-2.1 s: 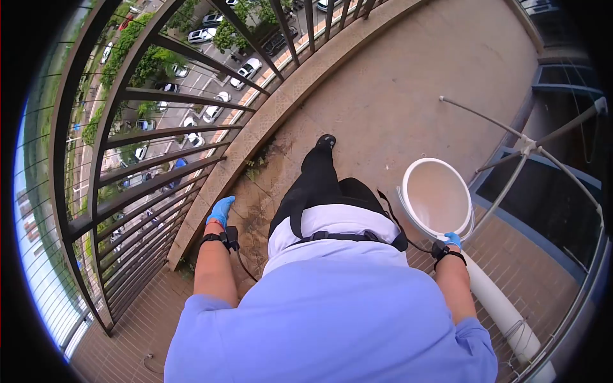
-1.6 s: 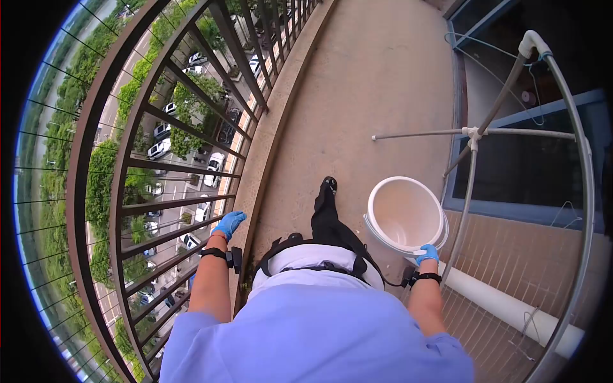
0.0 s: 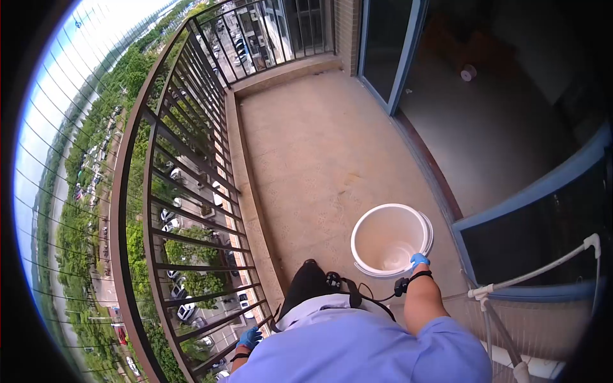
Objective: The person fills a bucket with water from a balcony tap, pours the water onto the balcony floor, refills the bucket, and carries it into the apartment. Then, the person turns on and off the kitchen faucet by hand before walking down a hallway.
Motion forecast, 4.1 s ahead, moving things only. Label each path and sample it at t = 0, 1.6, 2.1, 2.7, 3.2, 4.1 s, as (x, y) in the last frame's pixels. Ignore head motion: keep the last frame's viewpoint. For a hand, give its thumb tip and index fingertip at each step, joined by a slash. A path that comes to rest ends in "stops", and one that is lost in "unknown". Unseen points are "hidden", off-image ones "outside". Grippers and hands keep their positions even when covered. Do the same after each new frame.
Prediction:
white plastic bucket: (391, 241) (480, 143) (501, 129) (515, 128) (519, 135) (519, 153)
left hand: (258, 327)/(261, 327) (384, 97)/(383, 99) (448, 74)/(447, 76) (451, 76)/(451, 74) (506, 75)/(504, 77) (511, 90)/(507, 89)
right hand: (411, 256)/(411, 259) (495, 165)/(494, 164) (511, 146)/(511, 146) (522, 143)/(522, 141) (521, 147)/(520, 148) (524, 160)/(521, 161)

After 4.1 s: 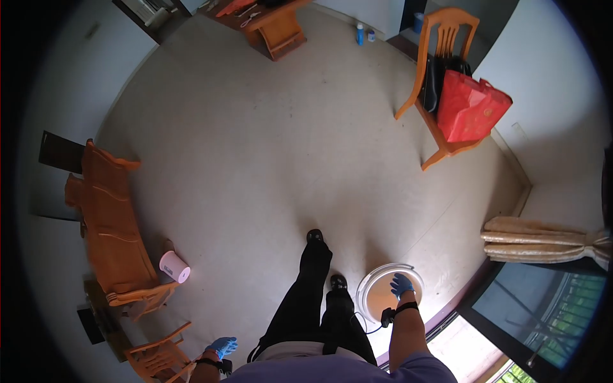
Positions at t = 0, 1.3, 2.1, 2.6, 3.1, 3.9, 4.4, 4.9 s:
left hand: (234, 335)/(237, 339) outside outside outside outside outside outside outside
right hand: (397, 270)/(395, 271) outside outside outside outside outside outside outside

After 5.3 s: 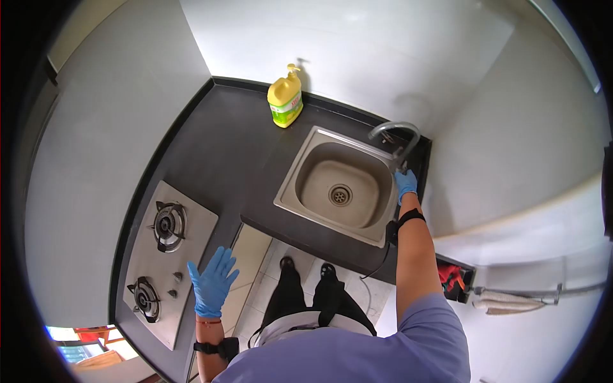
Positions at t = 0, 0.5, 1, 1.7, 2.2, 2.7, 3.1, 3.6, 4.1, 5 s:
right hand: (397, 168)/(403, 167) (382, 178)/(387, 172) (382, 183)/(393, 169) (384, 148)/(400, 141) (374, 162)/(384, 147) (365, 149)/(360, 148) (366, 131)/(359, 125) (363, 124)/(360, 123) (374, 123)/(366, 124) (392, 143)/(389, 141)

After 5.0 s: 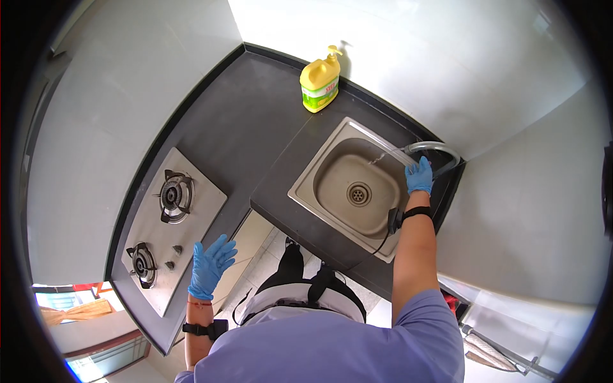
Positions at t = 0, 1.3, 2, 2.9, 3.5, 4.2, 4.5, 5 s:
chrome gooseneck faucet with lever: (443, 161) (426, 165) hidden hidden hidden hidden hidden hidden
left hand: (197, 241)/(225, 236) (197, 310)/(210, 299) outside outside (134, 361)/(137, 360) (94, 296)/(98, 298) (79, 254)/(82, 255) (79, 234)/(82, 236)
right hand: (426, 157)/(424, 154) (394, 206)/(397, 202) (232, 320)/(225, 304) (146, 353)/(150, 355) (144, 316)/(145, 318) (101, 261)/(103, 263) (95, 240)/(98, 239) (83, 185)/(85, 186)

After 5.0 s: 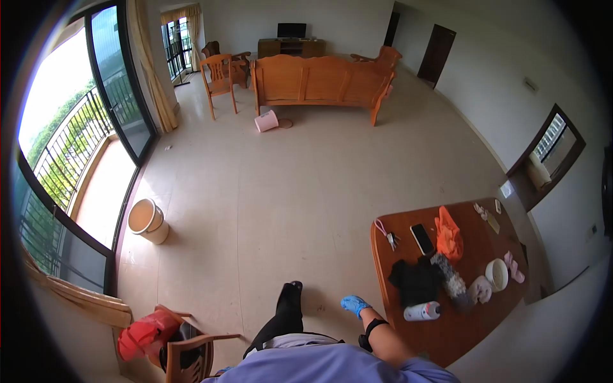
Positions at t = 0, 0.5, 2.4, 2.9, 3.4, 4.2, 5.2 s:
left hand: (241, 358)/(240, 358) (270, 185)/(268, 191) (387, 101)/(386, 102) (418, 83)/(417, 82) (419, 76)/(418, 77) (418, 76)/(418, 78) (410, 61)/(409, 62)
right hand: (342, 301)/(342, 304) (363, 202)/(359, 206) (439, 113)/(441, 112) (450, 114)/(451, 116) (451, 94)/(451, 96) (437, 73)/(437, 73) (425, 66)/(425, 67)

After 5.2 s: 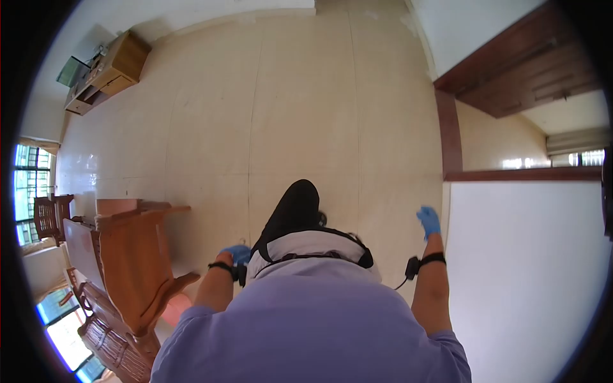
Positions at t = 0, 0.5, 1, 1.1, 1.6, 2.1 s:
left hand: (251, 251)/(250, 252) (272, 66)/(270, 70) (311, 19)/(309, 23) (311, 9)/(309, 14) outside outside
right hand: (417, 214)/(419, 209) (426, 157)/(428, 159) (423, 39)/(425, 41) outside outside outside

